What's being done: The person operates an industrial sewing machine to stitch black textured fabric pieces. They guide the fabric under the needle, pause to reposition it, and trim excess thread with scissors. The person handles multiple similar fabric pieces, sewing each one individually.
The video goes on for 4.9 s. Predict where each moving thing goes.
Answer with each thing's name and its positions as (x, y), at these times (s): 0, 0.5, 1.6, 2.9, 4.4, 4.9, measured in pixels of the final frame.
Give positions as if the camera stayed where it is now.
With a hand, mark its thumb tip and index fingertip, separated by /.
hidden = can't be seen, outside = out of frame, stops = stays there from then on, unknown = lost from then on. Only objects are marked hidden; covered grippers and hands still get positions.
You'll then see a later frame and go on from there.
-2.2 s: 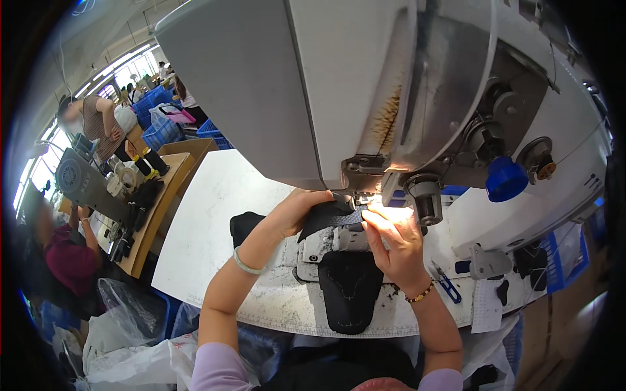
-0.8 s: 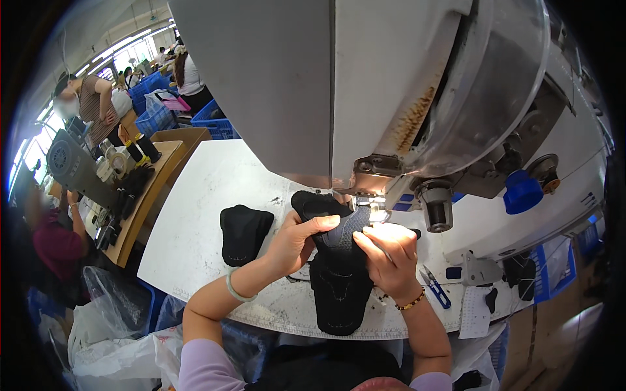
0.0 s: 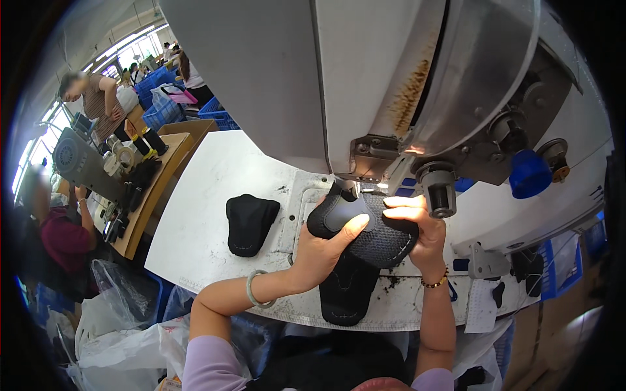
black mesh shoe tongue: (364, 228) (357, 224) (352, 213) (249, 224) stops
black mesh shoe tongue: (346, 291) (346, 291) (346, 291) (344, 287) (346, 262) (350, 267)
small black three-lobed patch: hidden hidden hidden (363, 285) (352, 239) (354, 243)
left hand: (363, 224)/(360, 210) (354, 214)/(353, 203) (331, 185)/(341, 181) (332, 270)/(326, 255) (349, 238)/(354, 241) (346, 232)/(353, 232)
right hand: (386, 230)/(389, 214) (396, 227)/(386, 219) (411, 213)/(407, 206) (368, 287)/(362, 276) (361, 242)/(381, 231) (379, 263)/(366, 264)

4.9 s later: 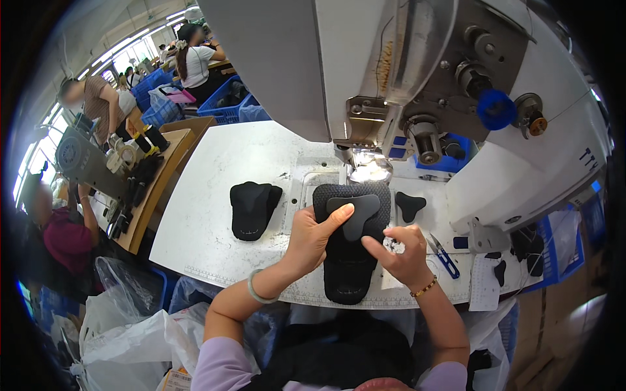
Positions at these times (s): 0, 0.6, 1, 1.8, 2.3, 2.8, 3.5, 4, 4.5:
black mesh shoe tongue: (352, 223) (348, 194) (352, 193) (347, 191) (347, 186) (351, 186) (353, 182) (349, 187) (345, 187)
small black three-lobed patch: (355, 212) (344, 178) (346, 175) (344, 175) (344, 174) (344, 174) (327, 178) (327, 188) (338, 194)
left hand: (347, 205)/(354, 206) (333, 164)/(344, 164) (336, 163)/(343, 163) (340, 169)/(346, 166) (343, 162)/(351, 160) (337, 170)/(346, 168) (341, 172)/(346, 172) (313, 155)/(329, 161) (338, 176)/(342, 168)
right hand: (381, 238)/(368, 238) (361, 205)/(358, 182) (373, 212)/(359, 185) (374, 216)/(358, 187) (373, 201)/(363, 190) (388, 205)/(373, 189) (404, 198)/(386, 180) (395, 185)/(391, 177) (383, 197)/(376, 188)

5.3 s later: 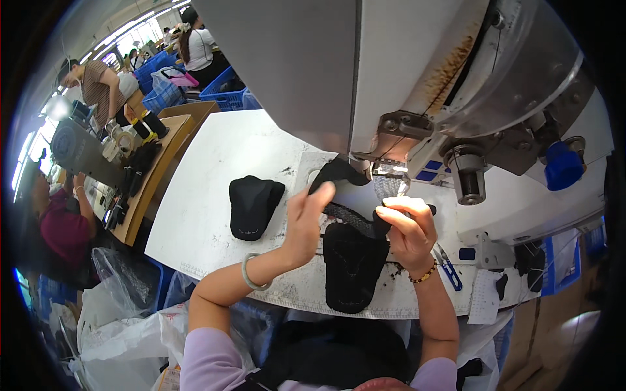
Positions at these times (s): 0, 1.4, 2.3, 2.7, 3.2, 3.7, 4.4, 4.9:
black mesh shoe tongue: (357, 200) (367, 198) (362, 189) (367, 191) (368, 189) (348, 187) (368, 204) (374, 213)
small black three-lobed patch: (353, 197) hidden hidden hidden hidden (343, 182) (360, 192) (372, 200)
left hand: (330, 188)/(338, 194) (347, 205)/(364, 189) (344, 183)/(355, 176) (335, 193)/(358, 182) (338, 194)/(357, 182) (339, 193)/(351, 170) (340, 214)/(362, 192) (346, 215)/(368, 190)
right hand: (388, 219)/(379, 212) (386, 213)/(378, 202) (380, 203)/(383, 189) (372, 212)/(374, 198) (377, 204)/(379, 188) (382, 198)/(382, 186) (365, 224)/(370, 214) (387, 224)/(384, 213)

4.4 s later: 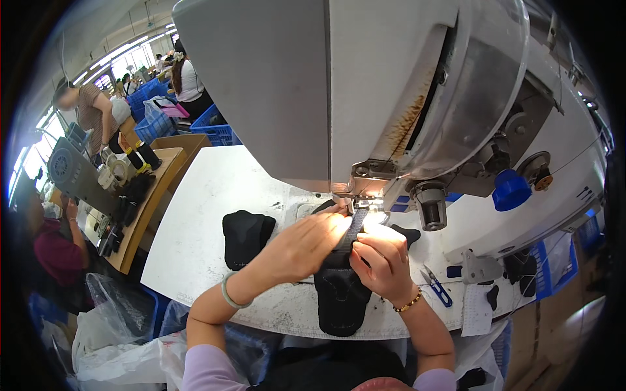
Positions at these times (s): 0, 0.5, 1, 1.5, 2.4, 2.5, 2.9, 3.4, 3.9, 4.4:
black mesh shoe tongue: (352, 235) (358, 242) (350, 230) (348, 221) (350, 224) (353, 225) (326, 223) (332, 240) (343, 244) (355, 242)
small black three-lobed patch: (344, 224) (355, 230) hidden hidden hidden hidden (334, 220) (330, 234) (328, 227) (336, 227)
left hand: (327, 244)/(346, 223) (332, 246)/(351, 221) (330, 231)/(344, 215) (323, 214)/(337, 206) (324, 234)/(340, 211) (330, 237)/(343, 214) (314, 194)/(323, 195) (327, 221)/(337, 206) (334, 232)/(339, 218) (350, 234)/(349, 222)
right hand: (350, 252)/(354, 244) (372, 251)/(367, 242) (369, 238)/(364, 232) (363, 240)/(361, 229) (362, 232)/(363, 217) (364, 231)/(365, 216) (357, 231)/(364, 226) (355, 252)/(347, 242) (372, 248)/(368, 238) (373, 245)/(377, 224)

